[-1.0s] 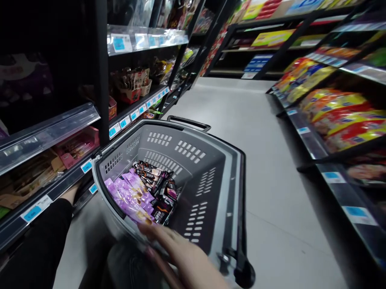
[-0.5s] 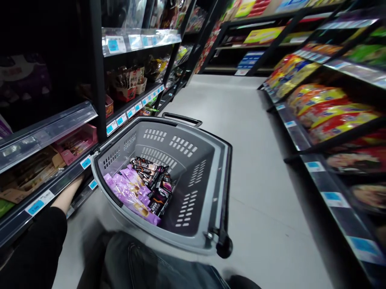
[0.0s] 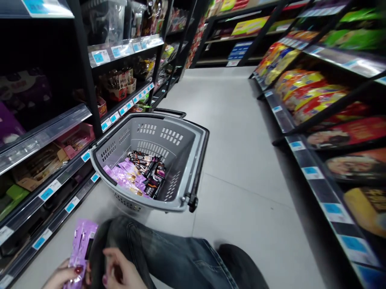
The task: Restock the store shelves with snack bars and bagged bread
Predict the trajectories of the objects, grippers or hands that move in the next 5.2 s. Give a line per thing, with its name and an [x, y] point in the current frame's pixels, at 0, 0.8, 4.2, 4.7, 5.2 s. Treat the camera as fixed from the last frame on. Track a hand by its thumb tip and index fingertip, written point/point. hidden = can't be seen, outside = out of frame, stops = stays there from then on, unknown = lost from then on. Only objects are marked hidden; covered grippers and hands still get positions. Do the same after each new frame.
purple milk tea sachet: hidden outside [78, 273] [72, 263] [136, 158]
purple milk tea sachet: [79, 253] [36, 282] hidden hidden [68, 277]
left hand: [84, 262]/[89, 263] outside unknown

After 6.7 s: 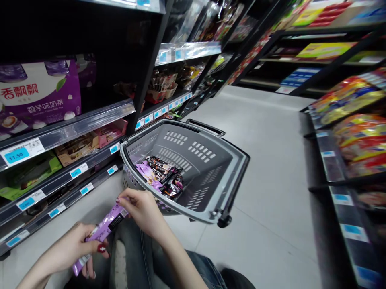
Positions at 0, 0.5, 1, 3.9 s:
purple milk tea sachet: [101, 234] [101, 222] [102, 212] hidden
grey plastic shopping basket: [182, 170] [182, 170] [182, 170] [189, 157]
left hand: [107, 245]/[106, 245] [95, 244]/[96, 238] [89, 224]/[90, 215] [151, 195]/[152, 194]
right hand: [117, 198]/[118, 205] [119, 194]/[121, 199] [124, 198]/[126, 201] [148, 185]/[149, 185]

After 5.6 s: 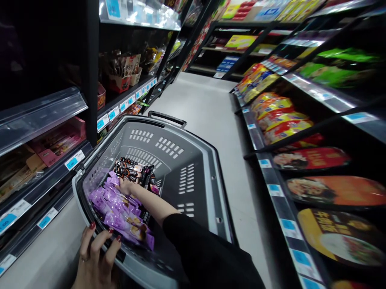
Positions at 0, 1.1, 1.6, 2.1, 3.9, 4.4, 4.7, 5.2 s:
left hand: [117, 254]/[118, 241] [113, 250]/[117, 239] [114, 250]/[116, 240] [113, 249]/[116, 240] [109, 248]/[117, 240] stops

